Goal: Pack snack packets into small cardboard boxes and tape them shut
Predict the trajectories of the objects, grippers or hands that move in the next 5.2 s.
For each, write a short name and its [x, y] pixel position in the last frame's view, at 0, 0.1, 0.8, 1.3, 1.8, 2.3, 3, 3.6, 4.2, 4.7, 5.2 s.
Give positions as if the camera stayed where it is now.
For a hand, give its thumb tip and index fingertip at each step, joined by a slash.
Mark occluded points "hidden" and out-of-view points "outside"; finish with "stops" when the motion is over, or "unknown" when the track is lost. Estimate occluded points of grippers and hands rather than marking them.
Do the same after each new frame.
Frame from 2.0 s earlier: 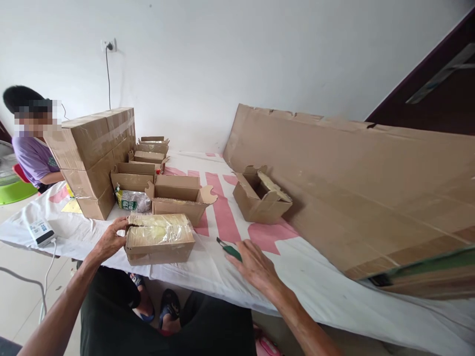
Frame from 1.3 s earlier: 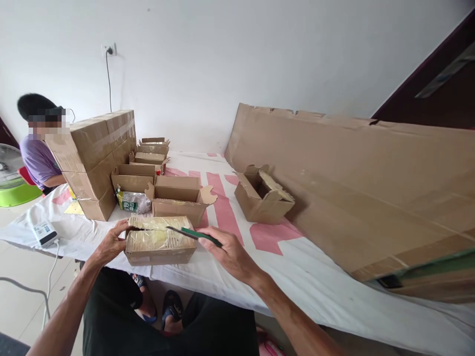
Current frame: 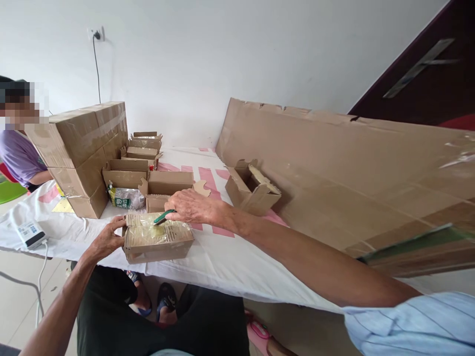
green utility knife: [166, 215] [167, 216] [179, 219] [197, 218] [192, 218] [186, 218] [210, 223] [227, 212] [197, 219] [158, 215] [190, 212]
left hand: [133, 240]/[140, 226] [133, 240]/[140, 226] [133, 239]/[141, 230] [133, 241]/[143, 231] [132, 239]/[144, 231] [124, 238]/[140, 228] [126, 239]/[142, 229] [118, 240]/[134, 228] [130, 244]/[135, 226] stops
right hand: [169, 214]/[176, 220] [168, 216]/[175, 220] [181, 218]/[190, 224] [200, 217]/[206, 224] unknown

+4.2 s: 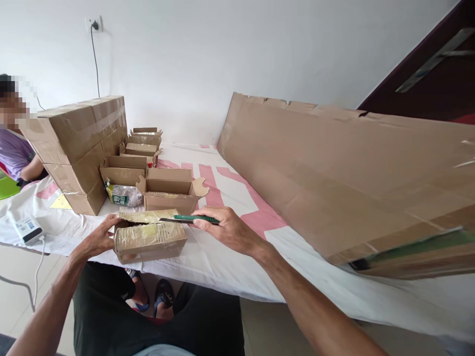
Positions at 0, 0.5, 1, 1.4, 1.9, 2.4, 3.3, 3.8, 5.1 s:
green utility knife: [191, 219] [143, 215] [182, 211] [209, 208] [223, 253] [221, 250] stops
left hand: [126, 242]/[131, 224] [125, 245]/[131, 226] [125, 242]/[131, 219] [127, 241]/[128, 214] [128, 246]/[125, 208] [127, 255]/[125, 212] [139, 208]/[138, 203] [143, 203]/[146, 204] [144, 203]/[142, 202]
right hand: [195, 219]/[191, 223] [158, 215]/[161, 220] unknown

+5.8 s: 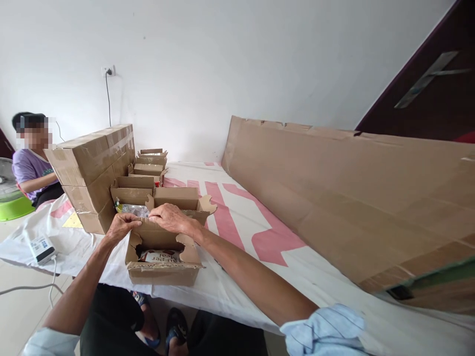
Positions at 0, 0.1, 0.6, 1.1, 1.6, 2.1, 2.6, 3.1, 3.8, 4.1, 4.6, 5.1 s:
left hand: [144, 223]/[139, 226] [144, 223]/[140, 226] [142, 227]/[140, 222] [155, 251]/[156, 249] [145, 248]/[142, 245] [145, 252]/[146, 244] [148, 247]/[149, 247] [148, 247]/[145, 246] [147, 250]/[150, 248] [143, 248]/[144, 250] [156, 245]/[161, 243] [150, 267]/[150, 271]
right hand: [150, 219]/[151, 226] [150, 218]/[153, 227] [158, 215]/[162, 224] [168, 214]/[171, 222] [161, 219]/[158, 224] [149, 242]/[151, 249] [150, 242]/[150, 248] [147, 246]/[153, 245] [152, 247]/[155, 252] [171, 244]/[184, 256] [180, 240]/[194, 254] [167, 275]/[173, 278]

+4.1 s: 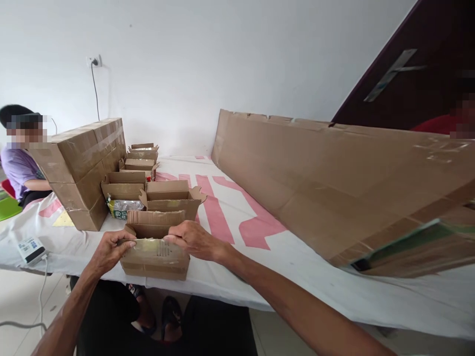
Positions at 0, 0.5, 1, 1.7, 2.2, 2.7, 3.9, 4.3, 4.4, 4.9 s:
small cardboard box with yellowish tape: [156, 249] [160, 249] [159, 251] [166, 261] [170, 258] [171, 256] [164, 253] stops
white Super Meal snack packets: [153, 250] [153, 250] [153, 250] [157, 259] [156, 252] [155, 253] [166, 217] [154, 194] [163, 189] [164, 196]
left hand: [136, 242]/[137, 244] [148, 239]/[153, 236] [143, 260]/[143, 264] [149, 284]/[140, 250] [156, 281]/[142, 245] [155, 275]/[140, 242] [150, 228]/[145, 217] [144, 213]/[142, 203] [164, 224]/[170, 208] [151, 211]/[147, 205]
right hand: [163, 237]/[175, 247] [171, 232]/[185, 244] [159, 266]/[165, 269] [172, 266]/[167, 259] [167, 253]/[168, 251] [164, 250]/[166, 249] [163, 189]/[172, 200] [159, 204]/[155, 188] [165, 195]/[161, 188] [180, 198]/[173, 193]

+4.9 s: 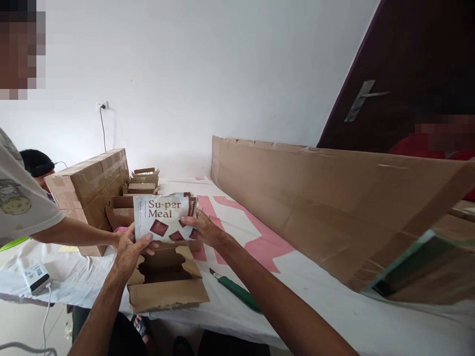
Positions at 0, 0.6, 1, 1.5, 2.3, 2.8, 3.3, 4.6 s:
white Super Meal snack packets: [165, 219] [159, 201] [159, 207] [158, 205] [151, 186] [133, 227] [158, 274] [81, 215]
small open cardboard box with raised flaps: [174, 223] [174, 223] [174, 223] [174, 223] [174, 223] [180, 221] [146, 224] [141, 210]
right hand: [178, 220]/[173, 215] [170, 209]/[174, 208] [168, 212]/[172, 213] [168, 211]/[171, 212] [167, 202]/[168, 187] [192, 234]/[192, 228] [163, 219]/[160, 216] [156, 235]/[153, 232]

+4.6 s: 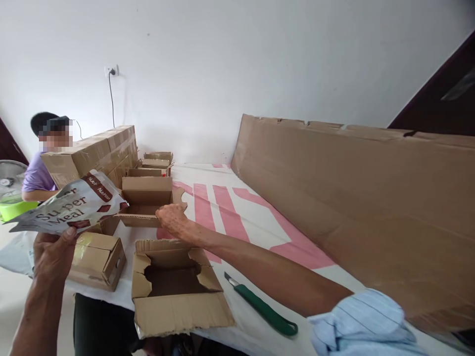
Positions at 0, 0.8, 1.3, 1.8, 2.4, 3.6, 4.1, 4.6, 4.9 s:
small cardboard box with yellowish tape: [175, 284] [175, 277] [214, 246] [219, 224] [222, 219] stops
white Super Meal snack packets: [73, 205] [126, 203] [145, 216] [152, 226] [149, 228] [147, 199] [148, 195] stops
small open cardboard box with raised flaps: [148, 201] [162, 203] [162, 203] [162, 203] [162, 203] [146, 184] [143, 180] stops
left hand: [79, 224]/[71, 210] [120, 212]/[115, 202] [139, 225]/[133, 212] [145, 232]/[139, 225] [148, 241]/[135, 226] [150, 208]/[142, 196] [153, 202]/[144, 191] stops
right hand: [164, 226]/[160, 223] [168, 246]/[167, 236] [213, 223]/[209, 215] [221, 202]/[218, 194] unknown

